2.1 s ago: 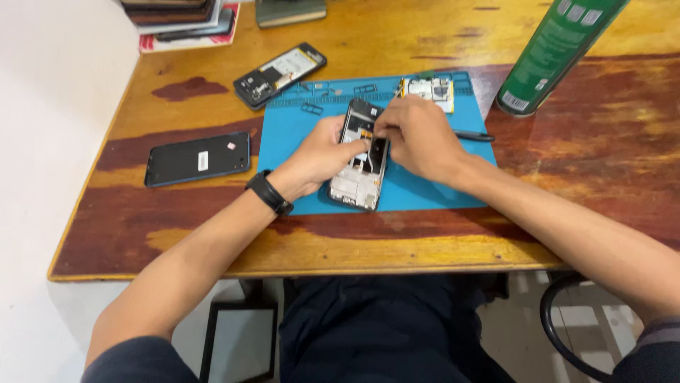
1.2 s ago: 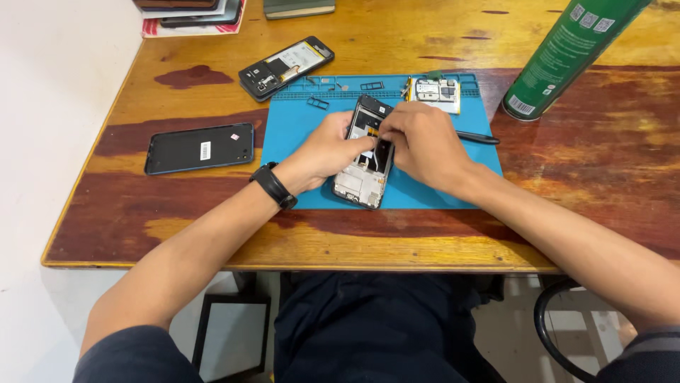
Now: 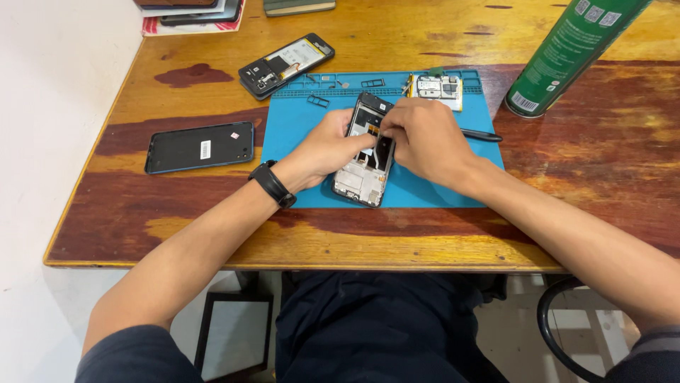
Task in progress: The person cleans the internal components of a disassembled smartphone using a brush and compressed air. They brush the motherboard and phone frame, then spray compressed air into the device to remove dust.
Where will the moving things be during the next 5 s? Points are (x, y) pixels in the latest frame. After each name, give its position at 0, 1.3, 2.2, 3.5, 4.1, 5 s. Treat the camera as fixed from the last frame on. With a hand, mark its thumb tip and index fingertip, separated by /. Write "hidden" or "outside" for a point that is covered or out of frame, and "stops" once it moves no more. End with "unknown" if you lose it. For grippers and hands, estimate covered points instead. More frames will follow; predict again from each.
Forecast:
right hand: (395, 134)/(386, 132) (390, 143)/(386, 141) (392, 150)/(377, 143) (395, 154)/(379, 146) (387, 143)/(384, 138) (387, 154)/(378, 145)

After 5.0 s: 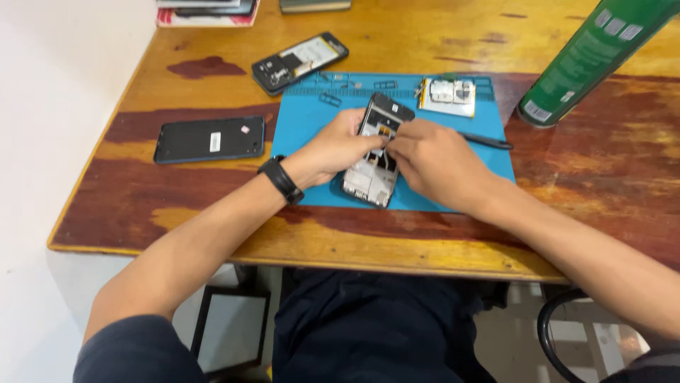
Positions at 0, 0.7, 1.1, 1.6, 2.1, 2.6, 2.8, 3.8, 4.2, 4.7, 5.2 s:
opened smartphone frame: (377, 150) (376, 154) (377, 146) (376, 143) (361, 159) (358, 160) (357, 159) (359, 159) (359, 155) (358, 151) (366, 137)
left hand: (389, 137)/(397, 127) (386, 140)/(396, 131) (386, 140)/(396, 134) (384, 138)/(391, 132) (378, 149)/(384, 139) (379, 146)/(385, 139) (378, 145)/(385, 138) (377, 143)/(385, 134) (376, 141)/(388, 130) (374, 140)/(385, 132) (378, 130)/(383, 115)
right hand: (399, 153)/(390, 144) (401, 159)/(393, 151) (396, 156)/(391, 149) (400, 156)/(401, 153) (395, 155)/(383, 149) (380, 159)/(378, 153) (380, 165)/(375, 161) (389, 156)/(377, 154) (393, 160)/(374, 155) (396, 161)/(371, 150) (429, 92)/(431, 83)

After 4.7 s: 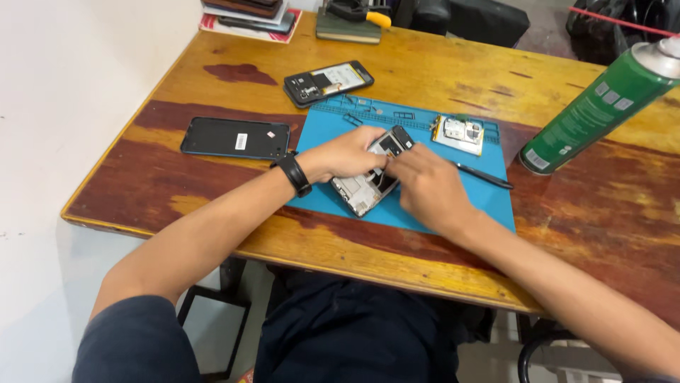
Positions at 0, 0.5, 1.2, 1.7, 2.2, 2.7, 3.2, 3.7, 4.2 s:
opened smartphone frame: (372, 172) (382, 161) (377, 132) (389, 134) (388, 148) (387, 149) (389, 144) (348, 104) (351, 115)
black toothbrush: (470, 171) (470, 171) (462, 168) (472, 132) (475, 162) (450, 149) (469, 151) (461, 157) (453, 154)
left hand: (388, 164)/(398, 159) (395, 155)/(400, 143) (387, 139)/(387, 104) (394, 154)/(402, 100) (387, 158)/(408, 125) (377, 162)/(406, 124) (393, 144)/(404, 118) (353, 95)/(365, 79) (356, 102)/(368, 97)
right hand: (407, 186)/(386, 172) (446, 129)/(449, 122) (449, 182)/(462, 174) (448, 144)/(449, 140) (436, 166)/(437, 170) (432, 164)/(430, 167) (440, 160)/(444, 171) (452, 163)/(436, 145) (449, 166)/(423, 144)

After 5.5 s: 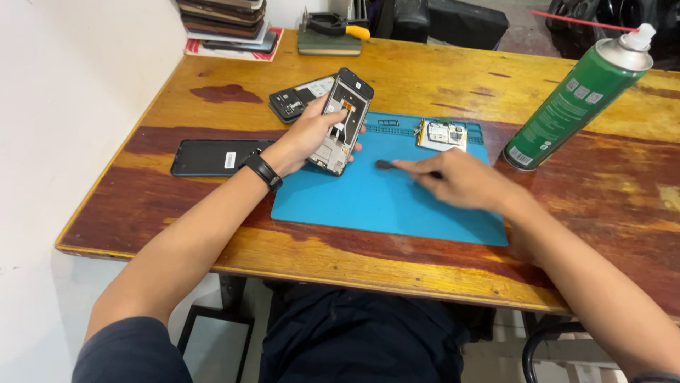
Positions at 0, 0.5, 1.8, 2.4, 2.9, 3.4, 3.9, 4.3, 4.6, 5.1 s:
black toothbrush: (423, 171) (407, 183) (403, 178) (414, 179) (418, 191) (400, 211) (400, 190) (373, 198) (343, 222) (388, 201)
right hand: (418, 181)/(392, 163) (407, 192)/(378, 172) (397, 188)/(392, 183) (404, 175)/(419, 181) (412, 189)/(433, 196) (397, 204)/(419, 211) (394, 186)/(413, 196) (388, 218)/(370, 197) (383, 230)/(342, 219) (408, 210)/(379, 199)

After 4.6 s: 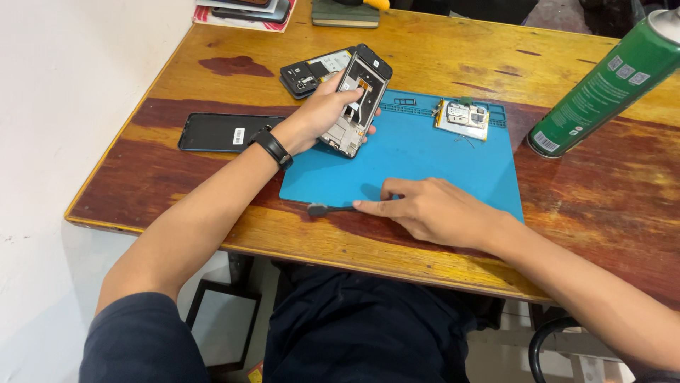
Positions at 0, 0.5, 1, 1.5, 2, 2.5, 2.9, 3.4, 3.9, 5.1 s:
black toothbrush: (356, 209) (404, 189) (439, 202) (449, 204) (395, 220) (410, 199) (446, 203) (439, 214) (471, 210) (423, 200)
right hand: (397, 218)/(355, 205) (425, 198)/(395, 186) (456, 206)/(427, 197) (461, 208)/(443, 200) (411, 227)/(389, 220) (431, 208)/(409, 200) (457, 207)/(441, 199) (456, 216)/(438, 210) (483, 210)/(470, 207) (434, 209)/(419, 200)

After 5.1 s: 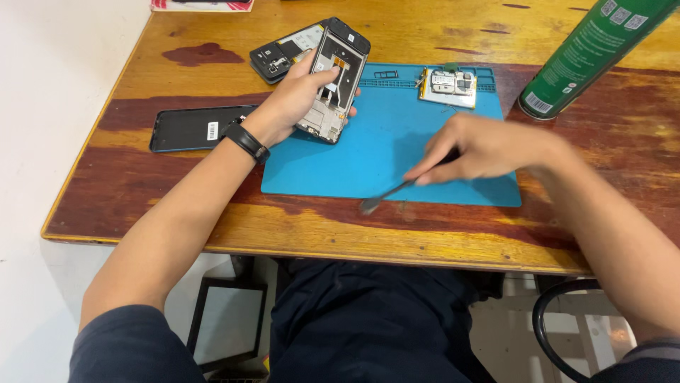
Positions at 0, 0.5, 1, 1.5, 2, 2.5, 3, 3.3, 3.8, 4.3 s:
opened smartphone frame: (333, 81) (333, 83) (334, 82) (338, 79) (334, 81) (334, 82) (334, 80) (335, 81) (359, 111) (359, 140)
black toothbrush: (409, 183) (406, 145) (400, 161) (456, 150) (466, 173) (447, 210) (417, 136) (414, 86) (418, 120) (430, 141)
left hand: (335, 67)/(344, 56) (335, 70)/(346, 57) (338, 67)/(347, 60) (341, 65)/(356, 57) (338, 67)/(350, 61) (337, 68)/(347, 64) (337, 67)/(348, 64) (338, 68)/(349, 57) (367, 103)/(381, 92) (372, 124)/(391, 130)
right hand: (421, 191)/(406, 182) (422, 158)/(404, 146) (416, 169)/(398, 161) (469, 153)/(457, 147) (480, 172)/(466, 170) (462, 211)/(440, 209) (436, 158)/(412, 133) (420, 141)/(409, 74) (403, 152)/(419, 94) (428, 153)/(421, 103)

